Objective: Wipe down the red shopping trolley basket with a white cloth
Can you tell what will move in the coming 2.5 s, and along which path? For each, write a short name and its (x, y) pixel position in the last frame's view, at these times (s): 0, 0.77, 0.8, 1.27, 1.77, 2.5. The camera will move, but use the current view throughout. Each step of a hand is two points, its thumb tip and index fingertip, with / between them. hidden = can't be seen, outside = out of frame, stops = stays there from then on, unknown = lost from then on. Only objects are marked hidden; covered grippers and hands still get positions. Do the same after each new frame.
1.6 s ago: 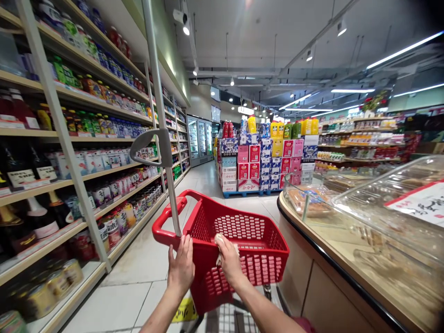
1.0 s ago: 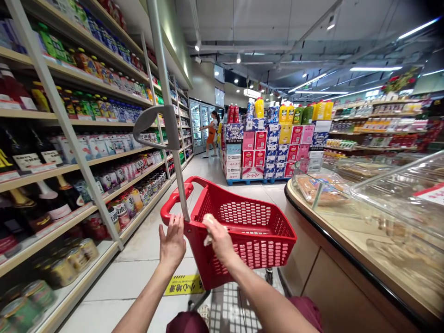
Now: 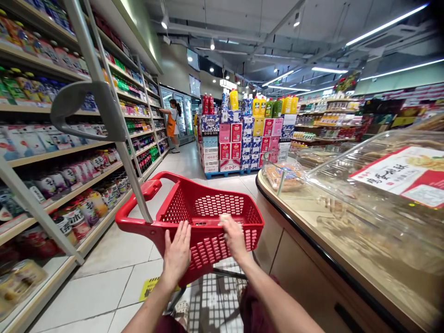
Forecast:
white cloth: (225, 220) (237, 221) (236, 221) (257, 224) (235, 223) (172, 226)
left hand: (185, 247)/(189, 226) (197, 244)/(200, 225) (196, 243)/(198, 224) (185, 242)/(189, 222) (184, 244)/(187, 224) (135, 244)/(143, 220)
right hand: (232, 231)/(222, 221) (251, 232)/(242, 221) (249, 232)/(240, 222) (253, 232)/(245, 220) (245, 234)/(236, 222) (180, 234)/(170, 224)

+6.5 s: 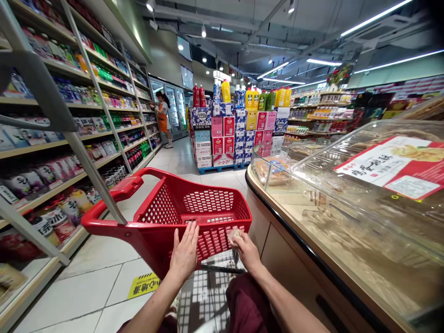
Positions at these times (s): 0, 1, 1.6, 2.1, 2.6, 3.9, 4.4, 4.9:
white cloth: hidden (216, 218) (239, 220) (219, 220) (188, 226) (168, 225) (232, 220) (225, 220)
left hand: (194, 248)/(200, 227) (188, 244)/(193, 224) (170, 248)/(177, 225) (163, 251)/(168, 228) (150, 252)/(154, 228) (146, 244)/(150, 222) (172, 245)/(178, 223) (189, 245)/(197, 225)

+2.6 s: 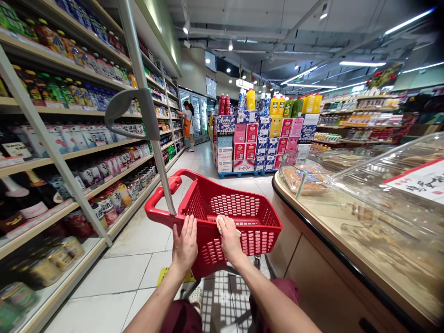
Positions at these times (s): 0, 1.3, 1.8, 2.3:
white cloth: (221, 223) (205, 219) (263, 222) (255, 222)
left hand: (192, 240)/(195, 219) (189, 233)/(192, 214) (208, 237)/(213, 219) (223, 240)/(229, 223)
right hand: (236, 230)/(227, 219) (220, 226)/(213, 216) (263, 229)/(256, 216) (265, 232)/(257, 217)

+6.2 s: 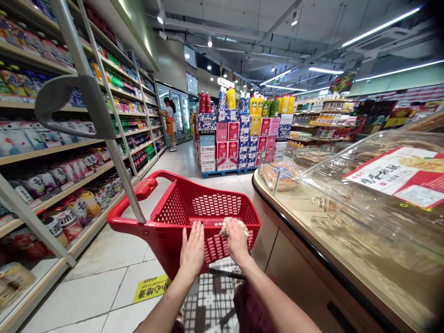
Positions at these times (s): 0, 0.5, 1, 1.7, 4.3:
white cloth: (226, 228) (243, 225) (242, 225) (241, 227) hidden
left hand: (195, 244)/(200, 225) (204, 244)/(210, 226) (195, 245)/(201, 226) (182, 249)/(190, 227) (114, 251)/(117, 220)

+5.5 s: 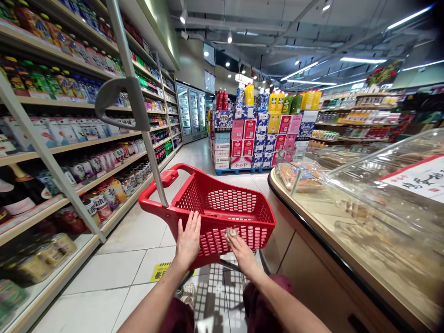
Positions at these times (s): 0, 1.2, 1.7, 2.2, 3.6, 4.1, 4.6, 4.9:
white cloth: (230, 235) (262, 228) (267, 223) (249, 239) (203, 238) (176, 209) (178, 204) (217, 211)
left hand: (194, 235)/(201, 215) (229, 241)/(237, 224) (226, 243)/(234, 226) (212, 247)/(222, 228) (170, 255)/(176, 231) (156, 253)/(159, 229) (163, 228)/(165, 206) (179, 222)/(184, 205)
right hand: (233, 241)/(224, 232) (264, 242)/(258, 231) (268, 241)/(263, 228) (247, 245)/(236, 236) (199, 243)/(188, 236) (175, 234)/(164, 226) (182, 214)/(180, 204) (215, 223)/(209, 210)

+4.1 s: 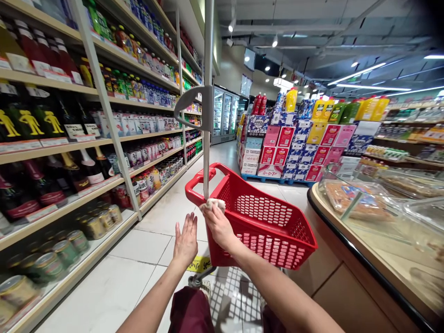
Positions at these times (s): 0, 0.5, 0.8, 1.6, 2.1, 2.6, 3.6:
white cloth: (214, 205) (217, 201) (252, 217) (277, 224) (295, 234) (297, 234) (301, 233)
left hand: (192, 242)/(197, 220) (202, 221)/(205, 201) (215, 219)/(222, 203) (238, 228)/(242, 214) (246, 236)/(251, 219) (244, 236)/(250, 218) (236, 233)/(242, 215)
right hand: (211, 229)/(203, 218) (220, 212)/(218, 202) (249, 228)/(243, 214) (283, 236)/(276, 223) (288, 242)/(280, 228) unknown

